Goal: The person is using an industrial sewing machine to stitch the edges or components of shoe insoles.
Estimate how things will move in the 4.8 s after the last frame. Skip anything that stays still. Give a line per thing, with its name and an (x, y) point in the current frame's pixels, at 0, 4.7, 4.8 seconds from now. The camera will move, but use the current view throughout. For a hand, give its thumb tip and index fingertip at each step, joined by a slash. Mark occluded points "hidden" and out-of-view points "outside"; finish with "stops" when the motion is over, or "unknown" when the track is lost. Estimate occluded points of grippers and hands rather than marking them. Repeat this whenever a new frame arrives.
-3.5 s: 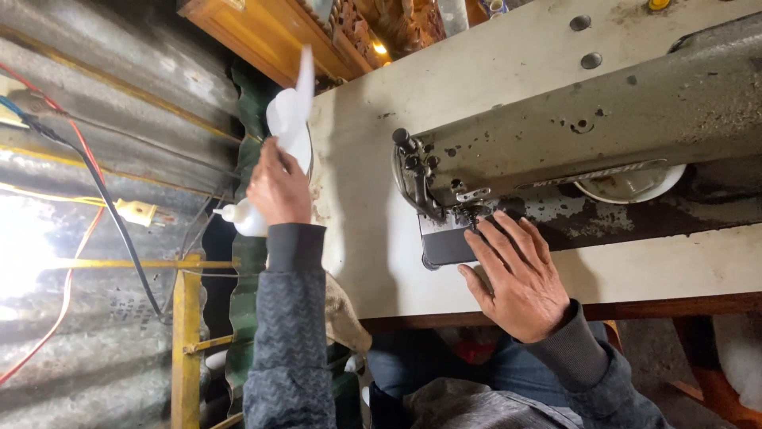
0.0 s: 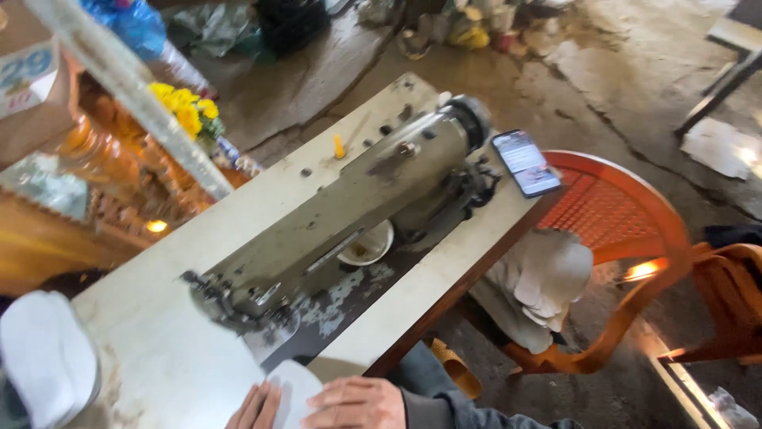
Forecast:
white shoe insole: (293, 393) hidden (283, 362)
right hand: outside/(312, 428) (475, 111)/(474, 93) (468, 150)/(467, 133)

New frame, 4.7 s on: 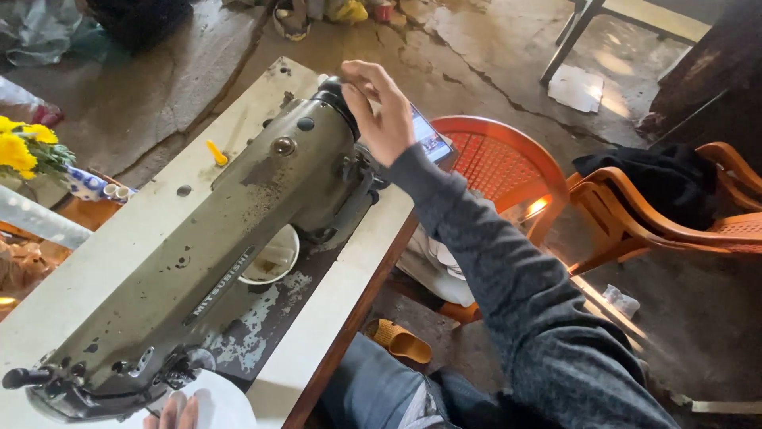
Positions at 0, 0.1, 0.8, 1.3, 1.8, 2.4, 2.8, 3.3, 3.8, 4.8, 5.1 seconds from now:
white shoe insole: hidden (213, 412) outside outside outside outside outside (190, 427) (185, 419) (186, 403) (187, 398)
right hand: (349, 91)/(343, 72) (350, 134)/(342, 117) outside/(233, 427) outside outside/(215, 428) (236, 405)/(219, 384) (238, 403)/(212, 384) (239, 403)/(207, 387) (238, 401)/(210, 391) (234, 399)/(211, 388) (230, 398)/(211, 388)

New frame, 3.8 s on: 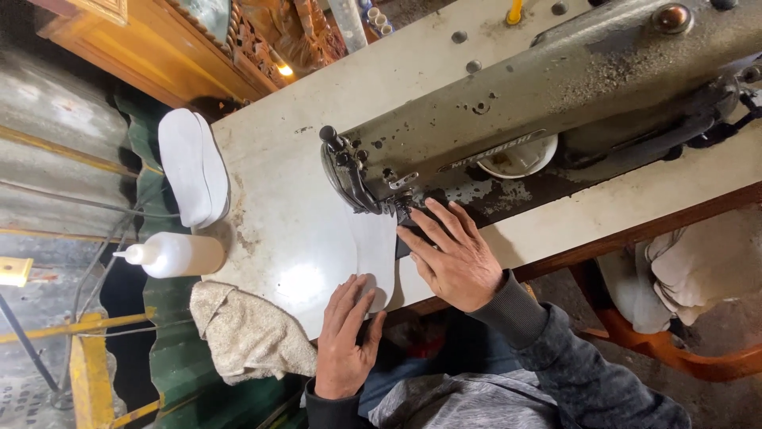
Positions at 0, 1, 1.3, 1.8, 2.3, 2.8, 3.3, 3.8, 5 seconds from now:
white shoe insole: (374, 236) (380, 225) (380, 222) (375, 217) (367, 202) (355, 190) (340, 176) (319, 189) (362, 249)
left hand: (383, 315)/(375, 290) (395, 287)/(388, 265) (395, 272)/(386, 253) (393, 258)/(375, 232) (386, 244)/(372, 221) (377, 230)/(370, 207) (377, 225)/(363, 203) (381, 229)/(361, 203) (384, 280)/(372, 247)
right hand: (414, 253)/(400, 229) (412, 249)/(401, 227) (411, 247)/(402, 228) (411, 243)/(401, 228) (410, 245)/(401, 224) (405, 246)/(396, 222) (392, 250)/(390, 223) (391, 250)/(388, 222) (399, 247)/(395, 218)

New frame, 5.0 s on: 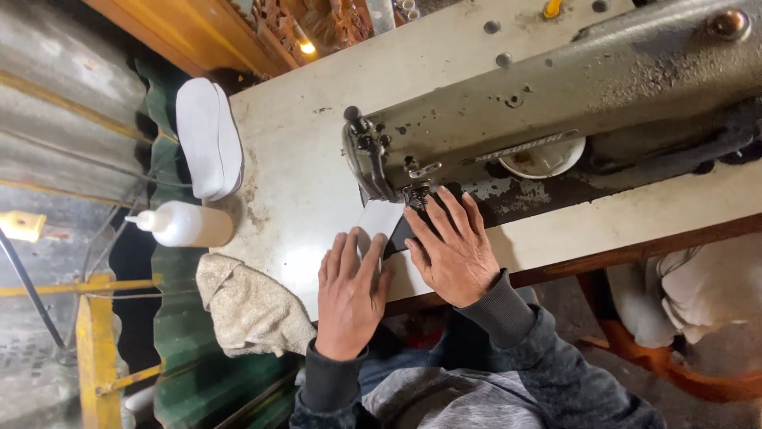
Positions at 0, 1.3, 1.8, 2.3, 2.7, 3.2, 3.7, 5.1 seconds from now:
white shoe insole: (370, 238) (396, 251) (406, 247) (418, 241) (412, 240) (399, 232) (396, 225) (390, 216)
left hand: (390, 271)/(381, 237) (435, 314)/(420, 287) unknown
right hand: (408, 239)/(407, 210) (434, 239)/(417, 215) (426, 264)/(424, 211) (439, 243)/(427, 216) (439, 237)/(418, 211) stops

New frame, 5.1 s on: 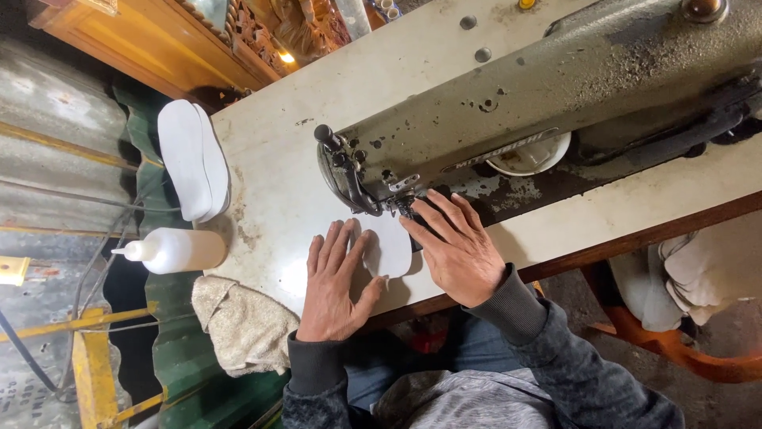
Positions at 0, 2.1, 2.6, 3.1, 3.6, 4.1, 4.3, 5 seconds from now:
white shoe insole: (379, 224) hidden (375, 183) (364, 182) (357, 174) (345, 169) (332, 175) (321, 208)
right hand: (426, 239)/(401, 220) (409, 264)/(410, 217) (395, 254)/(402, 218) (393, 255)/(399, 218) stops

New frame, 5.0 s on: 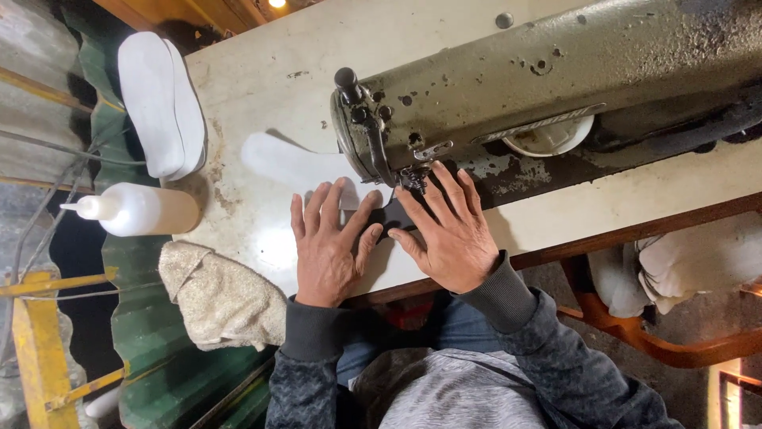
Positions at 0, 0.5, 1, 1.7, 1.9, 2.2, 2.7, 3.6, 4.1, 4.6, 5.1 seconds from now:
white shoe insole: (317, 174) (315, 210) (328, 228) (358, 229) (366, 228) (374, 229) (374, 226) (374, 216) (379, 208) (381, 206) (382, 201)
left hand: (382, 228)/(375, 195) (393, 234)/(383, 202) (383, 237)/(361, 206) (372, 288)/(347, 258) (376, 299)/(353, 271) (392, 316)/(379, 289) (389, 316)/(374, 289) (385, 298)/(376, 277) (394, 286)/(388, 272) (402, 272)/(395, 258) (387, 258)/(385, 236)
right hand: (389, 232)/(400, 191) (400, 225)/(401, 192) (400, 222)/(401, 191) (402, 222)/(402, 190) (404, 221)/(402, 190) (409, 218)/(403, 192) (409, 218)/(402, 189) (410, 218)/(402, 191) stops

